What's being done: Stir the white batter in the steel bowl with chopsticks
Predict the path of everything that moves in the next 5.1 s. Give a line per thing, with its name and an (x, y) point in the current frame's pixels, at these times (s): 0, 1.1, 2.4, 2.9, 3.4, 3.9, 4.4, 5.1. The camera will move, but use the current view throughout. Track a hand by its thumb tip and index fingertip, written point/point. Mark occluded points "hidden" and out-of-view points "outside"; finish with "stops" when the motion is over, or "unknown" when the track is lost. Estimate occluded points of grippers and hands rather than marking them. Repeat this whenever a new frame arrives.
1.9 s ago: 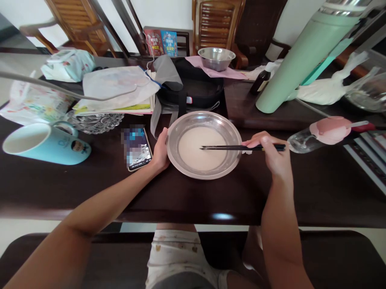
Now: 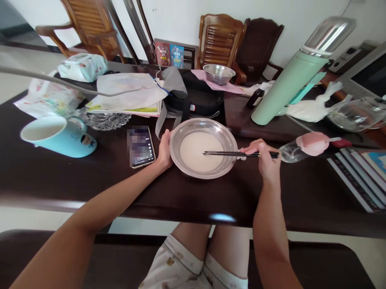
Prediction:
pair of black chopsticks: (241, 154) (227, 157) (237, 156) (237, 155) (238, 155) (236, 157) (232, 158) (234, 152)
right hand: (257, 144)/(244, 154) (244, 149)/(234, 158) (254, 145)/(240, 156) (255, 144)/(241, 155) (254, 144)/(241, 155) (253, 146)/(239, 157) (249, 147)/(237, 158) (249, 145)/(237, 153)

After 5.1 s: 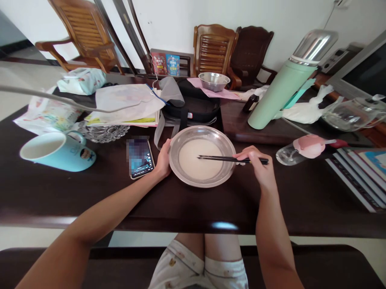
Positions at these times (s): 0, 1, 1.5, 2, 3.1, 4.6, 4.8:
pair of black chopsticks: (233, 159) (237, 163) (234, 165) (229, 165) (230, 158) (237, 162) (225, 163)
right hand: (248, 152)/(236, 160) (253, 152)/(240, 162) (250, 154)/(237, 164) (244, 156)/(234, 165) (243, 154)/(234, 160) (250, 153)/(239, 162) (239, 157)/(230, 163)

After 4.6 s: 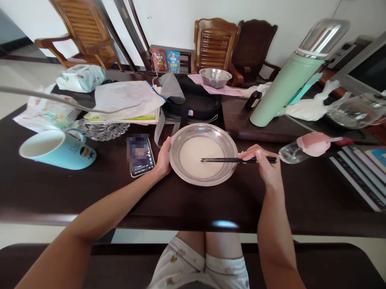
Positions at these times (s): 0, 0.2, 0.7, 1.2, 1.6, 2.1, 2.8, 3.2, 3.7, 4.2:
pair of black chopsticks: (239, 160) (226, 161) (226, 159) (228, 157) (226, 159) (227, 158) (237, 163) stops
right hand: (252, 151)/(241, 160) (241, 155)/(232, 162) (241, 155)/(232, 161) (241, 153)/(233, 159) (240, 154)/(232, 160) (241, 154)/(233, 159) (251, 152)/(240, 162) (253, 150)/(241, 159) (254, 150)/(241, 161) (257, 152)/(240, 161)

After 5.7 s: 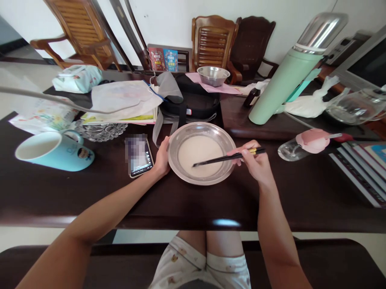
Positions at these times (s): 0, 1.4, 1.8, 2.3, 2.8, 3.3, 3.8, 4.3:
right hand: (243, 149)/(245, 153) (241, 150)/(235, 156) (246, 148)/(238, 157) (242, 150)/(235, 158) (241, 150)/(234, 157) (242, 150)/(234, 157) stops

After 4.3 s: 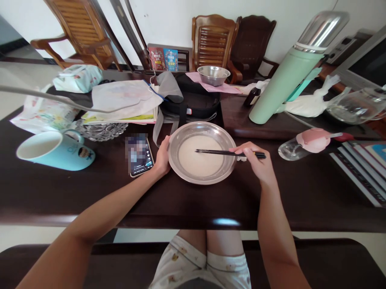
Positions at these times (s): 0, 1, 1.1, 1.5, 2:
pair of black chopsticks: (231, 153) (241, 155) (241, 159) (242, 155) (242, 154)
right hand: (244, 148)/(236, 155) (254, 145)/(244, 156) (254, 146)/(244, 158) (257, 144)/(246, 156) (257, 144)/(246, 155)

